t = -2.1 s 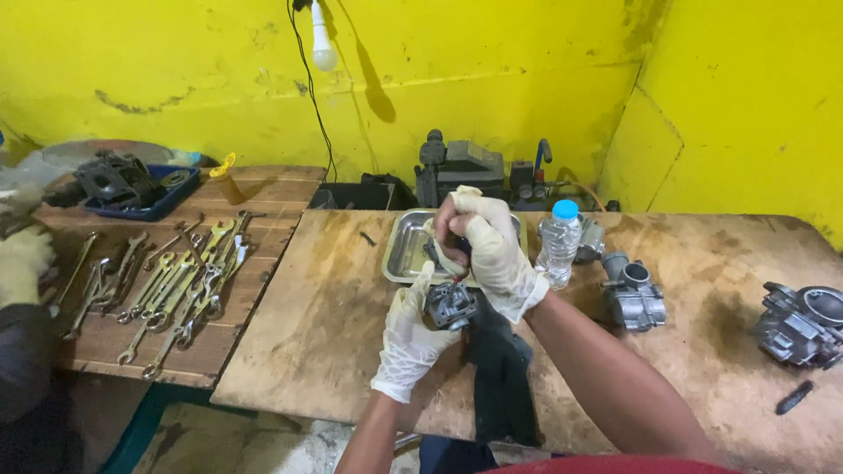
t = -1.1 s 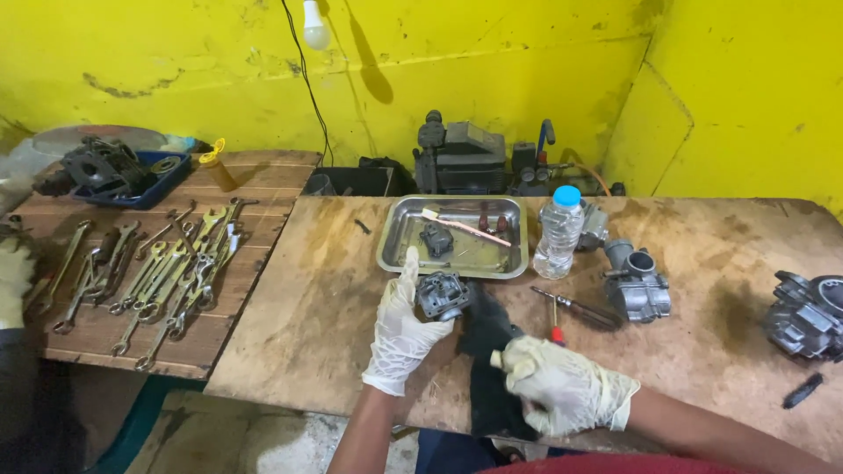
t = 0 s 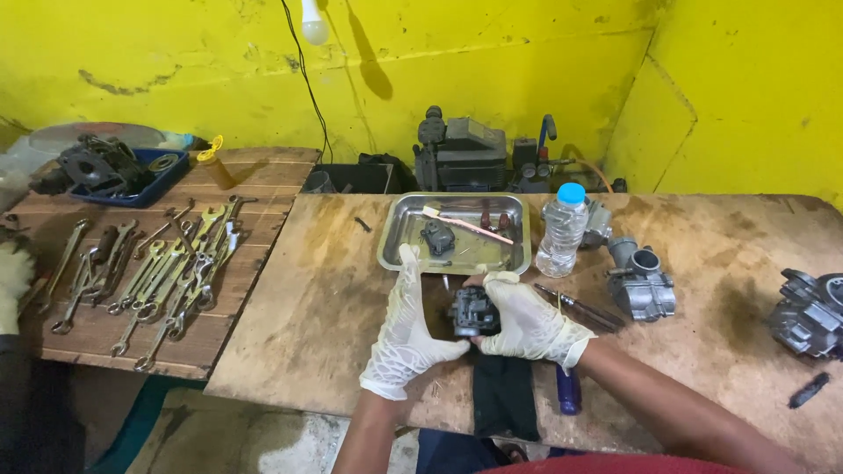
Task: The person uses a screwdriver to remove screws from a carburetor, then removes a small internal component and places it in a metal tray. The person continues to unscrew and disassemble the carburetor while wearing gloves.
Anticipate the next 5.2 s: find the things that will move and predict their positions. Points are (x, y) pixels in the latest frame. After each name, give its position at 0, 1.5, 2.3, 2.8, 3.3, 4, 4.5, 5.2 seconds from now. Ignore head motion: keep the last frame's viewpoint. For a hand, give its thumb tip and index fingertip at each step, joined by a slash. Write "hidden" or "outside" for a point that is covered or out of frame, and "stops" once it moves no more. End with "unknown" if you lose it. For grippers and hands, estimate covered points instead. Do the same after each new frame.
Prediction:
open grey carburetor body: (474, 312) (433, 309) (432, 312) (432, 313) (413, 309) (421, 315) (421, 308) (413, 308)
left hand: (473, 346)/(405, 241) (455, 347)/(425, 268) (447, 351)/(423, 275) (450, 355)/(424, 276) (447, 341)/(419, 295) (444, 348)/(419, 292) (448, 343)/(404, 278) (428, 334)/(391, 272)
right hand: (472, 345)/(460, 283) (457, 325)/(453, 293) (444, 339)/(436, 278) (435, 341)/(425, 283) (408, 342)/(402, 278) (432, 348)/(420, 282) (435, 328)/(421, 285) (444, 317)/(404, 286)

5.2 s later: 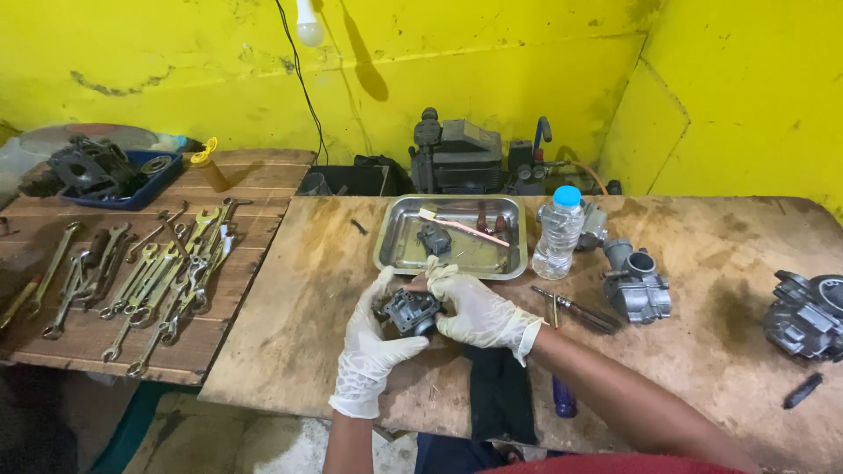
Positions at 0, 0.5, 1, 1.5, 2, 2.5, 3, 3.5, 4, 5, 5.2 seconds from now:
pink and white toothbrush: (464, 228) (458, 226) (454, 230) (449, 230) (458, 232) (451, 239) stops
brown carburetor float: (491, 225) (491, 225) (491, 225) (491, 225) (486, 224) (481, 223) (476, 222) (476, 223) (458, 249) (474, 225) (468, 232)
left hand: (427, 338)/(390, 275) (425, 336)/(394, 286) (425, 346)/(388, 291) (431, 346)/(393, 295) (431, 347)/(395, 295) (431, 349)/(395, 296) (431, 348)/(395, 298) (430, 349)/(392, 297) (428, 349)/(389, 298) (430, 342)/(398, 291) (431, 342)/(399, 291)
right hand: (443, 320)/(403, 289) (491, 244)/(480, 240) (462, 247)/(473, 236) (456, 252)/(461, 247) (477, 238)/(486, 216) (470, 219)/(462, 218) (493, 212)/(503, 192) (490, 227)/(491, 222) (468, 262)/(461, 249) (495, 236)/(482, 229) (498, 239)/(489, 230)

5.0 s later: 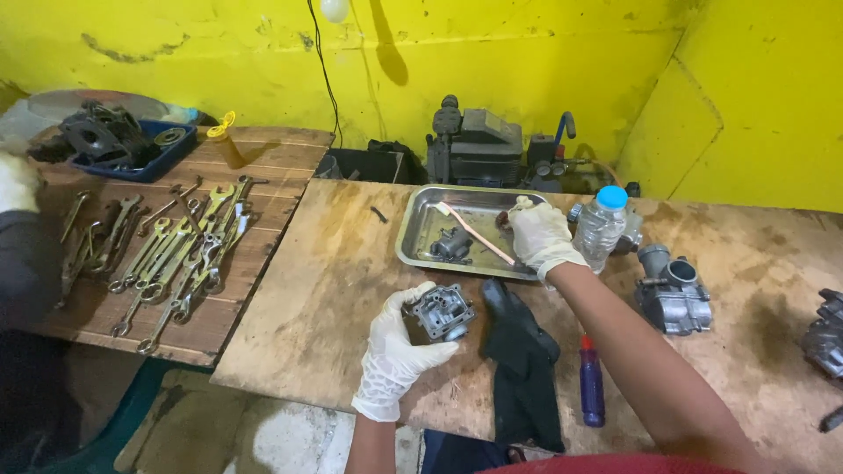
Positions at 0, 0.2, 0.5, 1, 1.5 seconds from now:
brown carburetor float: (506, 221) (499, 228) (499, 230) (494, 234) (469, 264)
right hand: (521, 234)/(507, 225) (524, 237)/(515, 227) (512, 238)/(510, 233) (490, 256)/(493, 237) (487, 280)/(483, 270)

